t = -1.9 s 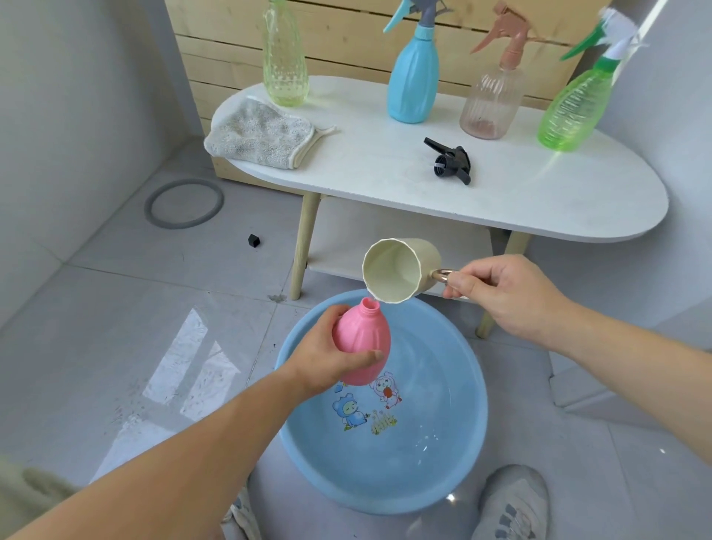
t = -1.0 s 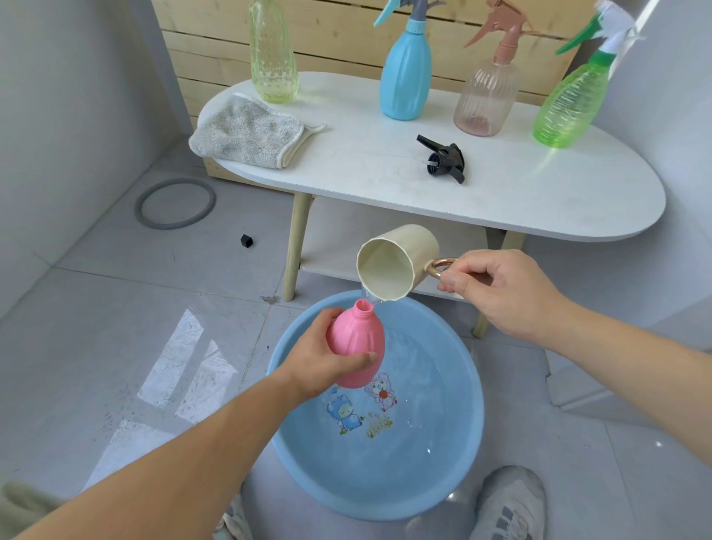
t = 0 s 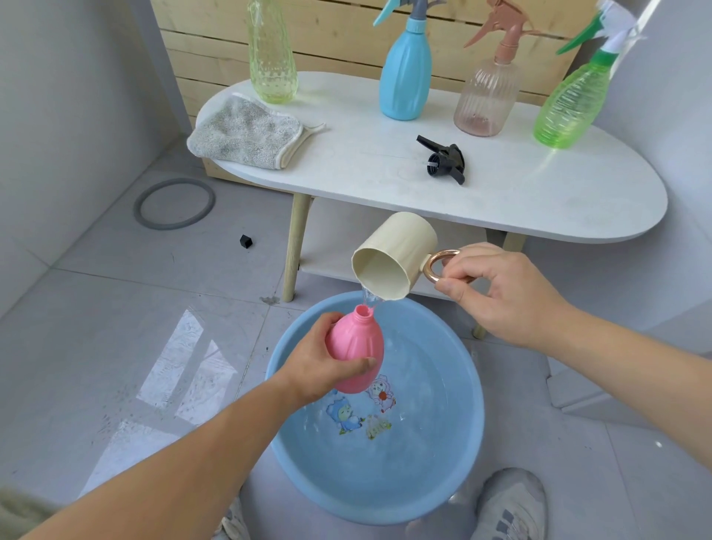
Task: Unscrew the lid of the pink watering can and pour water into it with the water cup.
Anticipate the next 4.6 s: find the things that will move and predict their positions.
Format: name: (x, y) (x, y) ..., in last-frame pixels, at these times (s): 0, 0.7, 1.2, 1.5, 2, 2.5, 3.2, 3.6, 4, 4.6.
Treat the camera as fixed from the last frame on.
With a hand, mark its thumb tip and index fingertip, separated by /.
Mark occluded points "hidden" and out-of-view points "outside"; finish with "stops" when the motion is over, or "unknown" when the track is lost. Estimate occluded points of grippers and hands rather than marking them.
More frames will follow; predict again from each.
pink spray bottle body: (356, 347) (355, 348) (349, 360) (343, 371) (343, 374) (340, 371) (356, 353) stops
cream mug with ring handle: (394, 256) (383, 258) (393, 313) (379, 336) (369, 342) (368, 343) (400, 267) (400, 270) (401, 278) (402, 271)
left hand: (374, 362)/(353, 318) (369, 362)/(351, 321) (367, 377)/(351, 336) (358, 389)/(344, 350) (357, 389)/(343, 352) (355, 386)/(342, 348) (370, 373)/(357, 328) (375, 370)/(358, 322) stops
right hand: (440, 280)/(444, 294) (432, 288)/(443, 293) (415, 317)/(423, 336) (396, 347)/(407, 361) (388, 364)/(407, 372) (384, 349)/(393, 367) (451, 274)/(450, 299) (453, 277)/(448, 300) (449, 286)/(444, 304) (447, 283)/(444, 298)

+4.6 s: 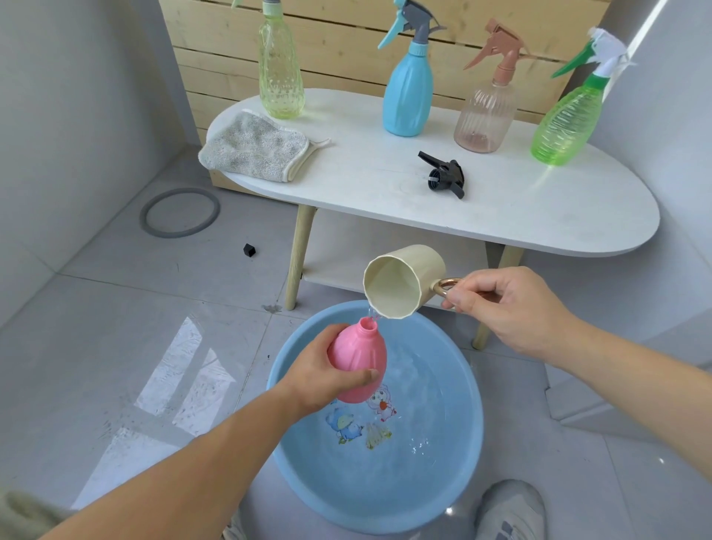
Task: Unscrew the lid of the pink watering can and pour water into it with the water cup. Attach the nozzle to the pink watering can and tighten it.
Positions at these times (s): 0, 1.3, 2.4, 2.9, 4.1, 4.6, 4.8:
pink spray bottle body: (358, 359) (362, 359) (429, 269) (458, 258) (397, 236) (387, 220) (388, 219)
cream mug with ring handle: (404, 282) (436, 283) (623, 161) (599, 167) (612, 88) stops
black spray nozzle: (445, 176) (445, 176) (445, 176) (445, 176) (446, 147) (541, 10) (545, 11)
left hand: (376, 373)/(359, 330) (380, 375)/(365, 332) (449, 292)/(434, 236) (471, 282)/(466, 227) (414, 253)/(403, 208) (409, 236)/(392, 195) (409, 234)/(393, 192)
right hand: (447, 293)/(444, 307) (460, 307)/(471, 319) (628, 164)/(611, 180) (618, 168)/(605, 188) (426, 158)/(431, 158) (509, 72)/(509, 41) (512, 83)/(512, 42)

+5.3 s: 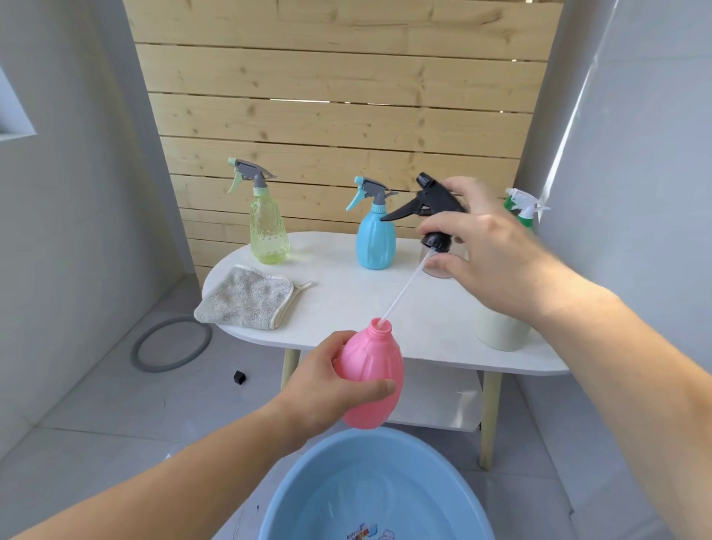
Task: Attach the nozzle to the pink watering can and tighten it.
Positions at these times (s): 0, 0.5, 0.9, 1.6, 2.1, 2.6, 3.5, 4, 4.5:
pink spray bottle body: (370, 373) (385, 304) (379, 298) (380, 299) (384, 298) stops
black spray nozzle: (431, 208) (374, 228) (373, 230) (374, 232) (374, 236) (377, 234) (381, 234) stops
left hand: (391, 389)/(373, 344) (405, 309)/(384, 277) (396, 298)/(379, 275) (391, 313)/(376, 273) (395, 315)/(375, 270) (397, 318)/(381, 267) (400, 311)/(378, 268) (409, 312)/(377, 270) (402, 322)/(380, 278)
right hand: (428, 260)/(419, 233) (394, 245)/(374, 233) (386, 253)/(389, 236) (376, 262)/(374, 250) (389, 263)/(376, 239) (388, 261)/(377, 243) (387, 259)/(380, 242) (382, 259)/(386, 225) (395, 306)/(396, 277)

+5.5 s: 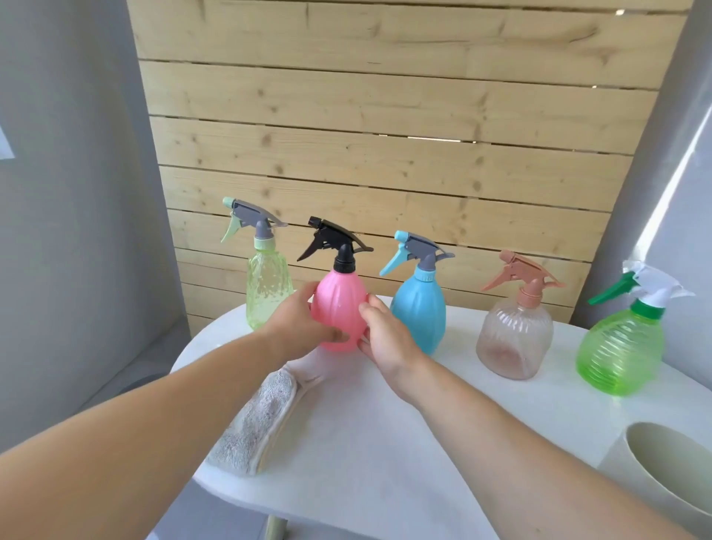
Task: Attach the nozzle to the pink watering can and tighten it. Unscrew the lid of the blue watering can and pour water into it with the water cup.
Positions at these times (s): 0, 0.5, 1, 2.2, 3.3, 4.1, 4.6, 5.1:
blue spray bottle body: (419, 314) (419, 314) (414, 318) outside outside outside outside outside
blue and gray spray nozzle: (417, 252) (417, 252) (418, 251) (615, 416) (568, 439) (547, 403) (501, 403) (476, 431)
left hand: (346, 340)/(329, 288) (350, 337)/(318, 293) (407, 334)/(397, 297) outside/(550, 505) outside outside outside outside
right hand: (359, 305)/(342, 299) (354, 305)/(348, 309) (417, 280)/(442, 274) (602, 505)/(603, 481) (582, 524)/(543, 484) (548, 466)/(540, 449) (487, 421)/(495, 435) (489, 424)/(504, 463)

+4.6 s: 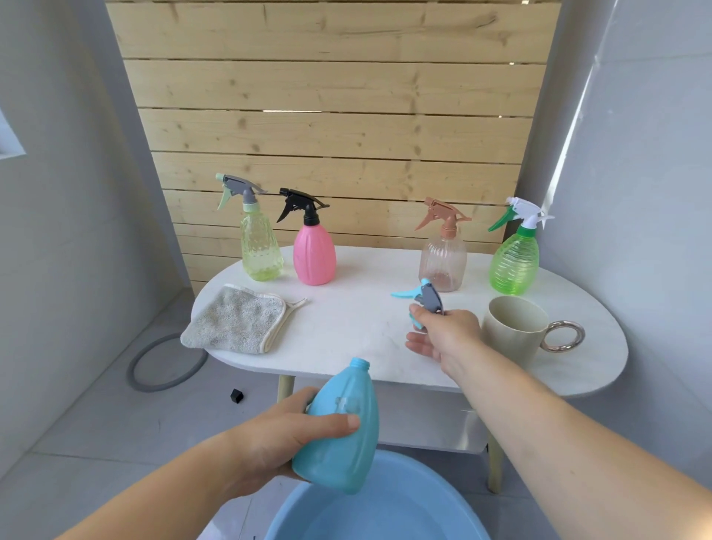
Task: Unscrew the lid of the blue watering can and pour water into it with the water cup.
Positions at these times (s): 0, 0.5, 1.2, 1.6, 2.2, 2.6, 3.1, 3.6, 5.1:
cream mug with ring handle: (514, 330) (514, 330) (512, 334) (510, 335) (409, 494) (384, 529) (376, 531) (376, 533) (386, 456)
blue spray bottle body: (339, 429) (354, 424) (432, 418) (430, 434) (341, 536) outside outside outside outside
blue and gray spray nozzle: (424, 301) (407, 319) stops
left hand: (359, 427)/(349, 403) (374, 422)/(361, 393) (454, 426)/(434, 395) (454, 448)/(433, 407) outside/(346, 492) outside/(325, 539) outside outside outside/(343, 508)
right hand: (409, 307)/(417, 318) (409, 307)/(420, 330) (561, 310)/(560, 331) (559, 347)/(558, 372) (442, 493)/(451, 521) outside outside outside (431, 466)/(438, 493)

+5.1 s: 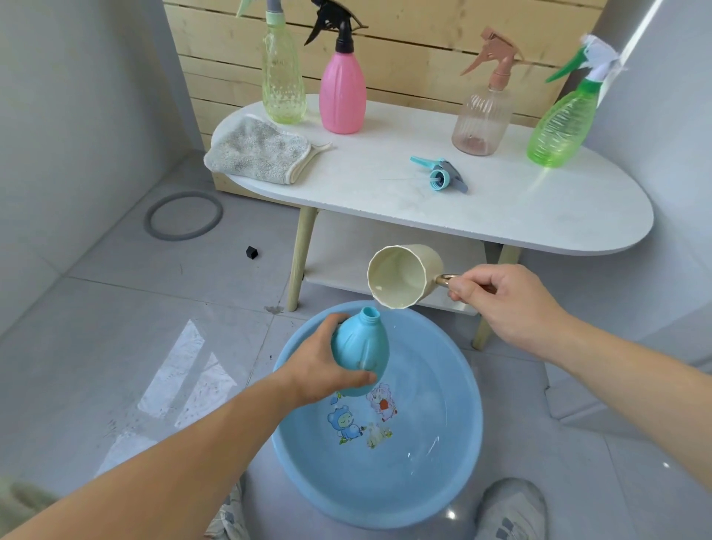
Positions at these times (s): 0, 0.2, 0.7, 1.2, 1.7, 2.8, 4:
cream mug with ring handle: (405, 276) (404, 273) (405, 263) (403, 256) (393, 254) (373, 350) (371, 325)
blue spray bottle body: (362, 351) (362, 351) (361, 352) (360, 354) (360, 355) (343, 390) (340, 377)
left hand: (373, 378)/(357, 322) (374, 378)/(358, 320) (373, 378)/(357, 323) (373, 379)/(357, 324) (372, 380)/(356, 326) (354, 412)/(341, 367) (353, 400)/(339, 353)
right hand: (449, 280)/(451, 303) (450, 278)/(451, 299) (450, 275)/(448, 289) (445, 277)/(450, 290) (438, 283)/(443, 288) (390, 366)/(394, 377) (401, 332)/(401, 348)

